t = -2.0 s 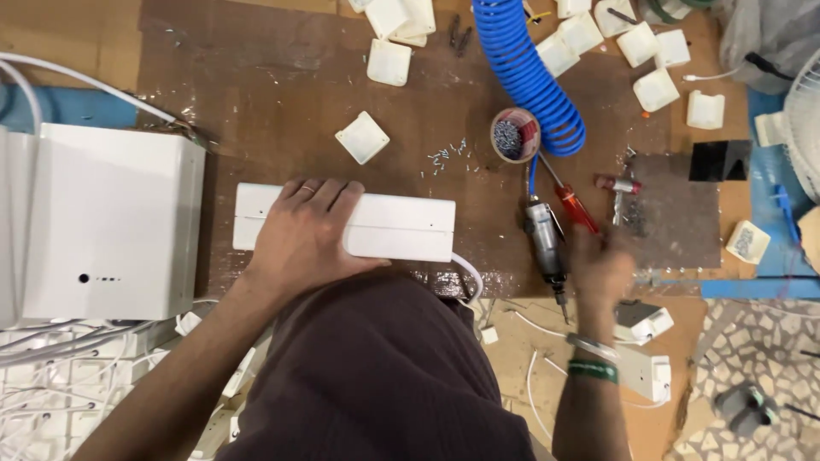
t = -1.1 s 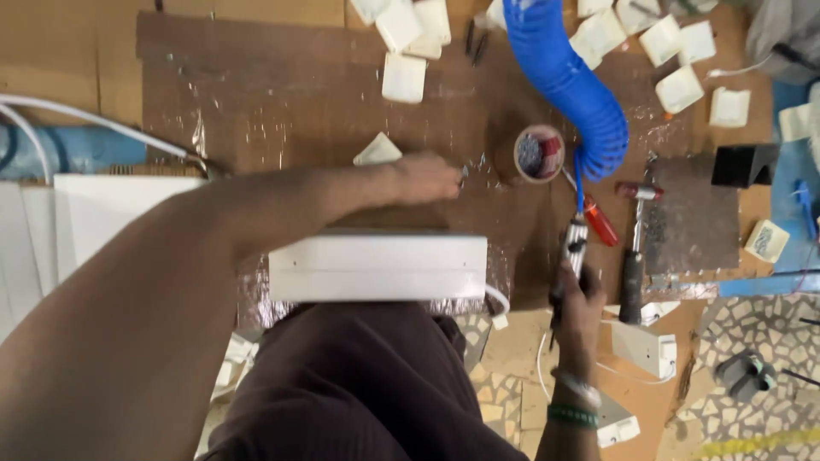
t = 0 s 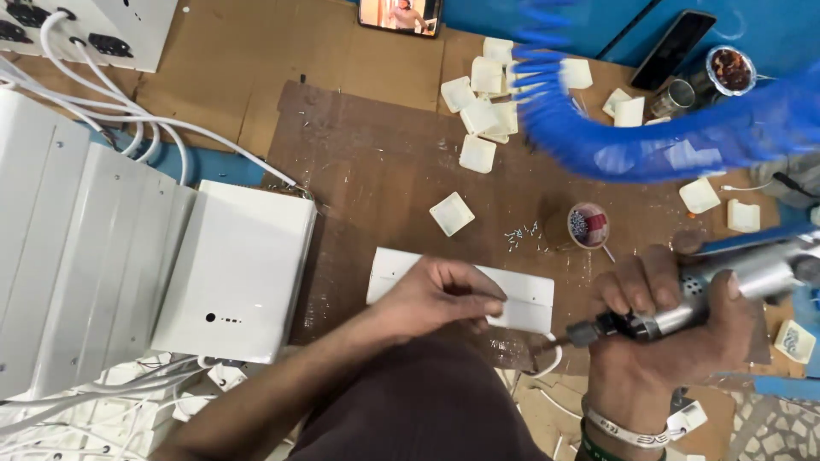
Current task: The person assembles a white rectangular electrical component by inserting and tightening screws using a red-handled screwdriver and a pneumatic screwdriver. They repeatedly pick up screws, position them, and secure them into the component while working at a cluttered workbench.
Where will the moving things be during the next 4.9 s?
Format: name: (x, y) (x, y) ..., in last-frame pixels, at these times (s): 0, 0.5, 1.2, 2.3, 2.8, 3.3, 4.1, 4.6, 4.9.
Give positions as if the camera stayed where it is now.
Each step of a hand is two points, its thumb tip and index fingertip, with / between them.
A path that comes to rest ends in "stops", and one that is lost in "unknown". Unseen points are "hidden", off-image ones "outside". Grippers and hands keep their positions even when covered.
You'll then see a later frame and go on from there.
silver pneumatic screwdriver with blue hose: (711, 289) (710, 341) (695, 303) (633, 283) (621, 289) (595, 281) (622, 301) (636, 310) (623, 309)
white rectangular electrical component: (461, 289) (461, 289) (461, 289) (438, 299) stops
left hand: (491, 305)/(500, 300) (507, 306)/(521, 309) (508, 302)/(519, 289) (501, 309)/(521, 261) (511, 312)/(522, 261) (514, 314)/(518, 259) (508, 317)/(512, 260) stops
right hand: (731, 286)/(679, 270) (733, 317)/(715, 283) (699, 275)/(691, 244) (580, 262)/(604, 242) (562, 267)/(581, 249) (526, 278)/(539, 247) (538, 288)/(561, 275) (554, 290)/(577, 259) (544, 288)/(574, 267)

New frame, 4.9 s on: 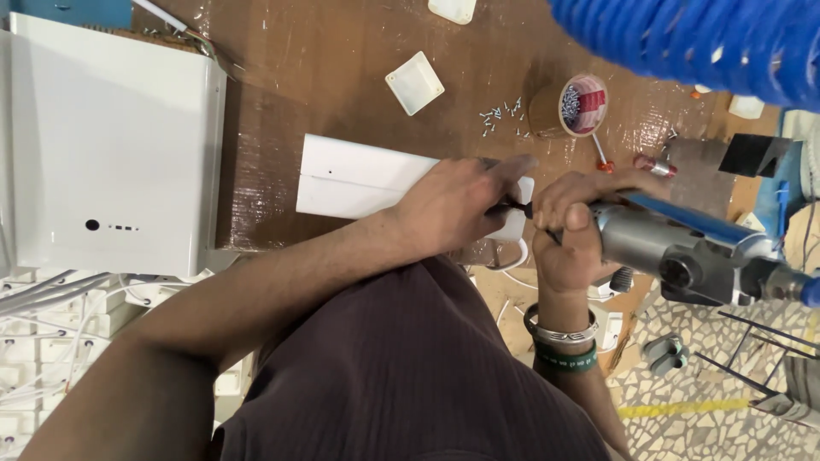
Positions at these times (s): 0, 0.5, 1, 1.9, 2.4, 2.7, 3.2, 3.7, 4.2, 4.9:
silver pneumatic screwdriver with blue hose: (660, 246) (669, 243) (668, 244) (677, 238) (659, 242) (670, 240) (668, 240) (653, 233) (661, 234) (659, 227)
right hand: (570, 206)/(614, 183) (581, 199)/(615, 187) (579, 199)/(615, 187) (584, 193)/(636, 166) (570, 190)/(611, 189) (575, 192)/(629, 171) (575, 190)/(616, 185) (554, 188)/(598, 178) (559, 188)/(649, 169) (600, 230)/(608, 173)

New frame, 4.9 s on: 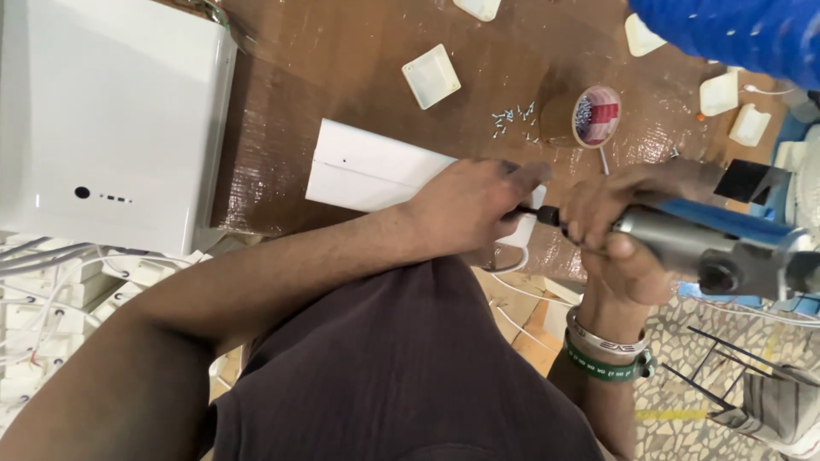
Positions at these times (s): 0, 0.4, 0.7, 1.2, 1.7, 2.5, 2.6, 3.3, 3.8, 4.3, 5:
silver pneumatic screwdriver with blue hose: (679, 243) (666, 251) (673, 247) (672, 246) (647, 237) (744, 259) (738, 254) (724, 243) (753, 283) (687, 262) (695, 266)
white rectangular electrical component: (425, 183) (423, 182) (421, 182) (425, 181) (425, 180) (472, 212) stops
small metal screw: hidden hidden hidden hidden hidden hidden hidden hidden hidden (490, 227) (461, 230)
left hand: (516, 220)/(544, 167) (518, 222)/(545, 162) (515, 219)/(544, 158) (514, 228)/(546, 155) (504, 218)/(541, 150) (489, 91)/(497, 81) (486, 89)/(496, 73) (490, 94)/(491, 92) (539, 98)/(541, 97) (474, 232)/(484, 232) (444, 226)/(456, 232)
right hand: (619, 242)/(630, 186) (595, 241)/(598, 214) (606, 236)/(610, 203) (607, 230)/(611, 202) (588, 215)/(600, 196) (783, 252)/(745, 235) (762, 244)/(733, 227) (743, 232)/(713, 210) (780, 273)/(737, 244) (756, 266)/(706, 234) (750, 256)/(693, 220)

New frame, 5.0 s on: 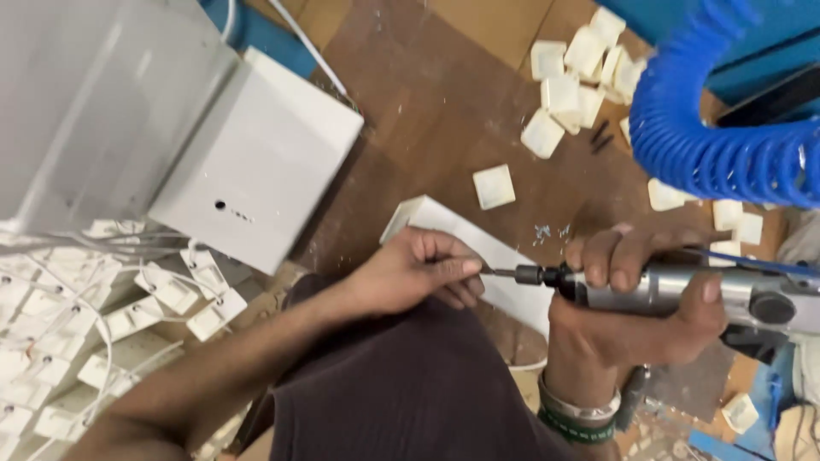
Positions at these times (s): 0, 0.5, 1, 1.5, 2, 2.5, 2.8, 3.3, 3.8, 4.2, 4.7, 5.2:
silver pneumatic screwdriver with blue hose: (679, 292) (681, 288) (675, 285) (675, 285) (668, 267) (649, 243) (656, 246) (622, 202) (595, 194) (574, 197) (562, 206) (554, 196)
white rectangular electrical component: (480, 262) (480, 262) (480, 262) (480, 262) (480, 262) (480, 262) (480, 262) (480, 262) (525, 269) (525, 269) (514, 263) (508, 259)
small metal screw: (484, 270) (480, 261) (475, 258) (477, 268) (474, 252) (471, 236) (473, 234) (465, 224) (464, 225) (463, 225) (455, 223) (448, 222)
left hand: (470, 264)/(479, 273) (463, 258)/(474, 266) (462, 256)/(472, 264) (461, 258)/(466, 275) (471, 261)/(473, 254) (464, 242)/(470, 236) (466, 240)/(468, 235) (459, 231)/(471, 184) (447, 227)/(466, 186) (464, 249)/(468, 192) (457, 230)/(445, 220) (451, 226)/(439, 217)
right hand: (719, 280)/(673, 255) (704, 281)/(649, 256) (706, 272)/(653, 241) (709, 281)/(643, 254) (719, 264)/(647, 237) (671, 234)/(627, 208) (670, 238)/(625, 211) (637, 187)/(586, 167) (556, 185)/(544, 165) (531, 185)/(529, 167) (494, 196)/(503, 174) (480, 186)/(496, 169)

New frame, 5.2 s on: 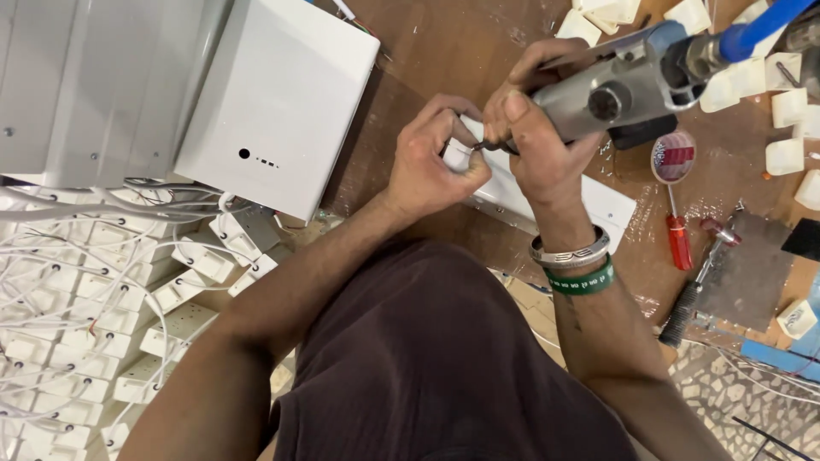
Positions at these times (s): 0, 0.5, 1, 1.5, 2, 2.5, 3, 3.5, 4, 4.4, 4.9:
silver pneumatic screwdriver with blue hose: (592, 102) (588, 106) (596, 105) (576, 106) (627, 63) (779, 151) (713, 259) (652, 253) stops
red-handled screwdriver: (676, 234) (676, 234) (676, 234) (676, 234) (676, 234) (676, 234) (676, 234) (685, 251) (804, 254) (787, 192) (716, 114)
white rectangular electrical component: (538, 186) (535, 186) (536, 187) (537, 187) (539, 192) (529, 192) (532, 197) (514, 198) (518, 202) (535, 199) (535, 194)
small metal screw: (473, 149) (471, 150) (473, 150) hidden hidden hidden hidden hidden hidden hidden (489, 158)
left hand: (477, 153)/(463, 142) (477, 155)/(462, 143) (478, 153)/(464, 143) (475, 153)/(463, 143) (480, 155)/(469, 144) (498, 161)/(489, 151) (498, 162)/(487, 154) (487, 165)/(478, 156) (481, 167)/(469, 158) (479, 172)/(487, 156) (484, 167)/(490, 152)
right hand: (508, 94)/(526, 75) (506, 98)/(521, 75) (510, 98)/(527, 82) (488, 105)/(510, 84) (538, 59)/(551, 41) (766, 125)/(739, 124) (685, 249)/(701, 262) (677, 246)/(699, 257) outside outside outside/(713, 101)

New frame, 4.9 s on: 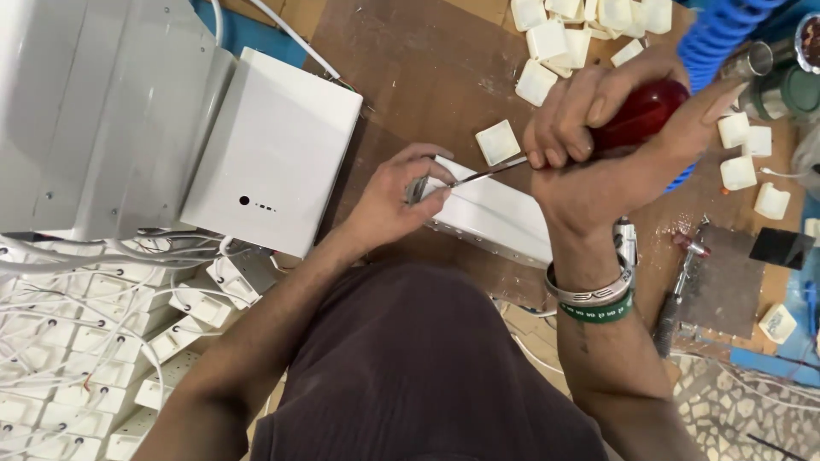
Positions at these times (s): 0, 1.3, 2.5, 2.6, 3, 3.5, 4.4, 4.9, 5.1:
silver pneumatic screwdriver with blue hose: (625, 243) (625, 243) (625, 243) (625, 243) (628, 264) (649, 282) (724, 232) (715, 241) (705, 243)
red-handled screwdriver: (602, 134) (512, 172) (740, 242) (696, 259) (646, 264) (667, 291) stops
white rectangular electrical component: (500, 215) (496, 222) (492, 231) stops
left hand: (444, 195)/(447, 182) (440, 198)/(439, 187) (375, 166)/(371, 154) (348, 186)/(349, 178) (483, 146)/(482, 135) (538, 181)/(541, 175) (518, 244)/(523, 234) (493, 255)/(502, 248) (490, 250)/(499, 245)
right hand: (750, 101)/(601, 124) (659, 133)/(578, 195) (784, 271)/(755, 267) (714, 279)/(707, 275) (605, 269)/(644, 270) (629, 277)/(618, 270) (697, 204)/(684, 180) (676, 208)/(657, 218) (670, 213)/(653, 219)

